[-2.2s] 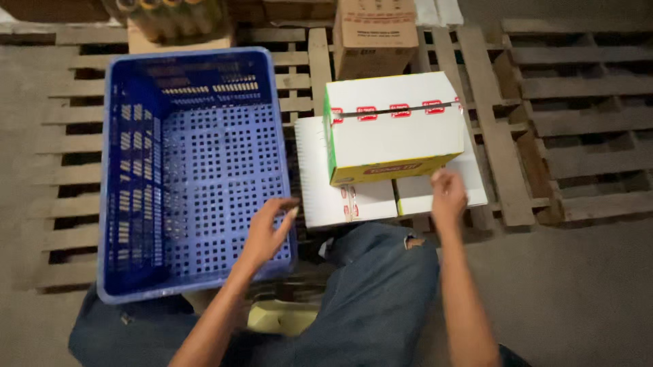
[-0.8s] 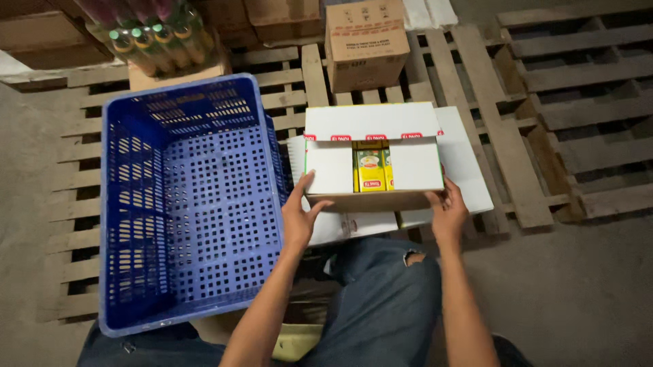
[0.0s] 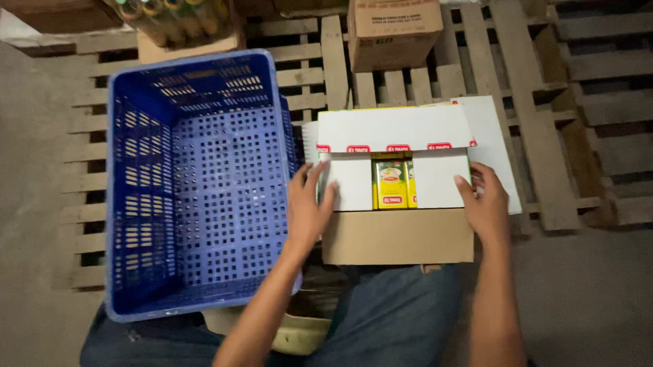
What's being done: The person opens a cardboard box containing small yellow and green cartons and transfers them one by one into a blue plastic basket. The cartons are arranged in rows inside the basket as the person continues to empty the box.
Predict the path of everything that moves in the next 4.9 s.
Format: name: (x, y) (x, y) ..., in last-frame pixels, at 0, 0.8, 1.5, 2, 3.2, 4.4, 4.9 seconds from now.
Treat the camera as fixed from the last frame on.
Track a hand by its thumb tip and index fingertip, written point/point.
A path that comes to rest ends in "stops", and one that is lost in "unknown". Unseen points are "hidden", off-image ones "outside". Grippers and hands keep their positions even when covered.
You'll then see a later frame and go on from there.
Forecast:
white cardboard box of tea cartons: (396, 178) (394, 163) (394, 160) (390, 162) (383, 169) (373, 172) (370, 174)
left hand: (333, 185)/(325, 165) (354, 120)/(328, 104) (379, 162)/(380, 131) (332, 171)/(323, 140) (311, 173)/(304, 146) (300, 180)/(296, 151) (305, 187)/(301, 157)
right hand: (456, 177)/(470, 164) (419, 120)/(448, 97) (412, 162)/(403, 139) (458, 152)/(466, 121) (446, 165)/(443, 171) (427, 172)/(427, 159) (400, 173)/(423, 161)

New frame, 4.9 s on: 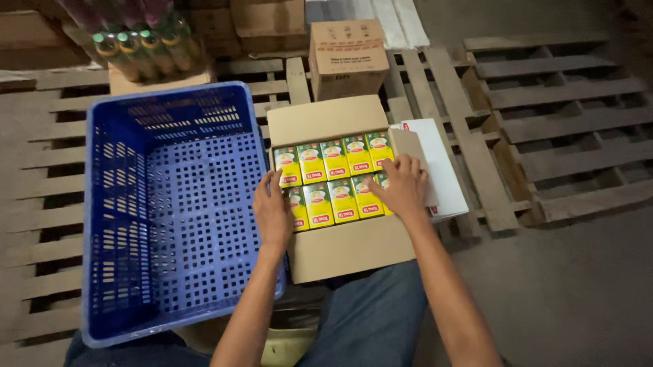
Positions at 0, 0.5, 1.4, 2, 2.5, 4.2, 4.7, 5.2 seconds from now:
yellow and green tea carton: (389, 193) (389, 192) (393, 195) (340, 202) (230, 222) (241, 135) stops
left hand: (284, 198)/(280, 170) (283, 195)/(281, 170) (285, 190)/(287, 179) (299, 216)/(294, 191) (221, 213)/(206, 219) (255, 146)/(245, 134) (255, 146)/(232, 132) (258, 150)/(239, 141)
right hand: (366, 180)/(383, 170) (380, 181)/(384, 172) (379, 183)/(381, 167) (360, 176)/(349, 186) (285, 215)/(286, 194) unknown

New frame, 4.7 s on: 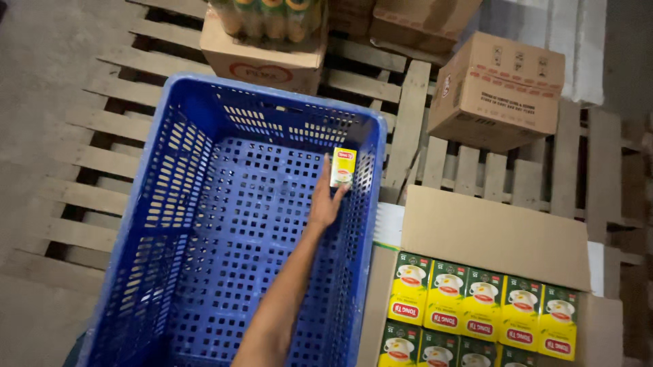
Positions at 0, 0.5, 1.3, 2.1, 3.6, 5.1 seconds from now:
yellow and green tea carton: (516, 359) (516, 359) (516, 359) (516, 359) outside (296, 272)
left hand: (348, 184)/(327, 154) (348, 186)/(328, 162) (337, 304)/(329, 271) (345, 356)/(340, 315) (347, 349)/(336, 312) (297, 284)/(283, 259)

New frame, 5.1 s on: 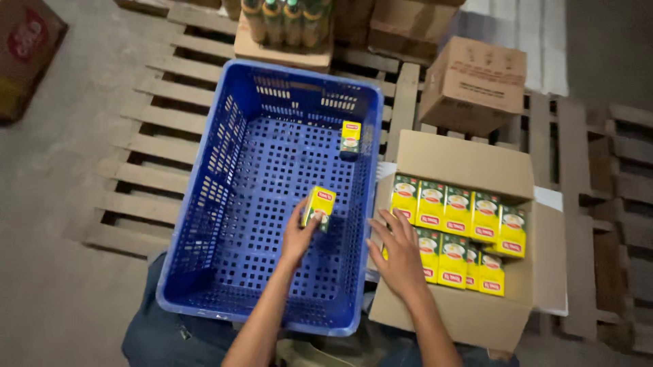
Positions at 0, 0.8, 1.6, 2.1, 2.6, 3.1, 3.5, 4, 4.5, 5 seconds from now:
yellow and green tea carton: (319, 208) (329, 158) (335, 136) (334, 132) stops
left hand: (321, 213)/(308, 200) (328, 162)/(319, 156) (352, 164)/(327, 132) (339, 156)/(346, 126) (322, 149)/(344, 123) (341, 158)/(330, 119) (337, 159)/(337, 124) (337, 158)/(339, 122) (331, 155)/(353, 131) (331, 155)/(353, 130)

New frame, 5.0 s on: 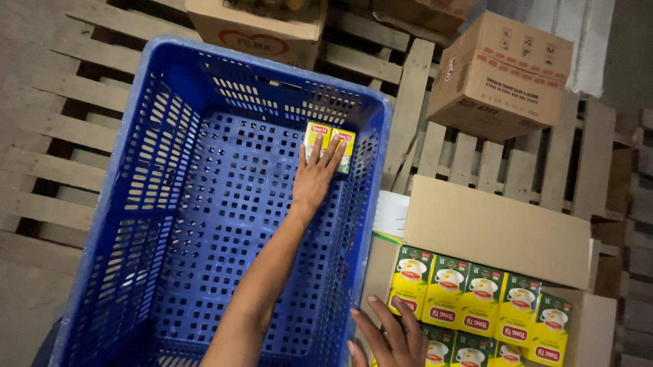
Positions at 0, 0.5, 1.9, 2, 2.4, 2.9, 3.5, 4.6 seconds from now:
yellow and green tea carton: (550, 329) (550, 329) (550, 329) (550, 329) (544, 323) (544, 338) outside (310, 245)
left hand: (313, 172)/(343, 144) (323, 172)/(346, 145) (329, 318)/(338, 285) (325, 338)/(334, 304) (333, 360)/(331, 319) outside/(329, 329) outside (308, 248)/(295, 224)
right hand: (353, 339)/(354, 313) (352, 338)/(353, 312) outside outside/(499, 366) (521, 352)/(572, 294) (517, 364)/(570, 313) outside outside/(403, 355)

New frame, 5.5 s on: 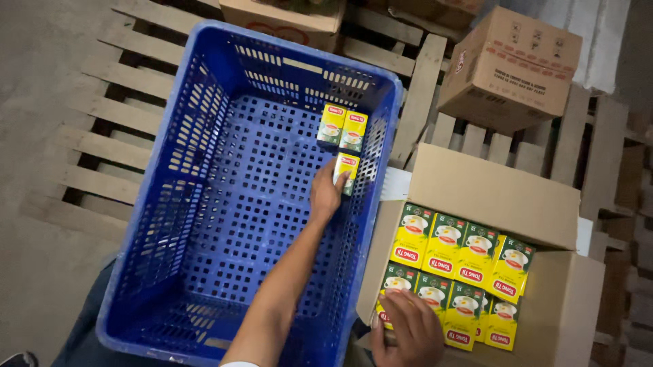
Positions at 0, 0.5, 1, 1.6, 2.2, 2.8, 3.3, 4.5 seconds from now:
yellow and green tea carton: (346, 173) (346, 168) (346, 170) (346, 169) (346, 169) (347, 168) (346, 168) (365, 213)
left hand: (347, 173)/(339, 158) (347, 167)/(336, 149) (343, 168)/(327, 153) (345, 145)/(340, 126) (342, 149)/(342, 127) (344, 167)/(323, 149) (345, 169)/(329, 159) (351, 345)/(345, 300)
right hand: (379, 317)/(380, 298) (380, 315)/(380, 298) (379, 315)/(380, 299) (380, 313)/(379, 298) (378, 313)/(379, 297) (382, 311)/(380, 297) (384, 312)/(381, 297) (518, 306)/(539, 294)

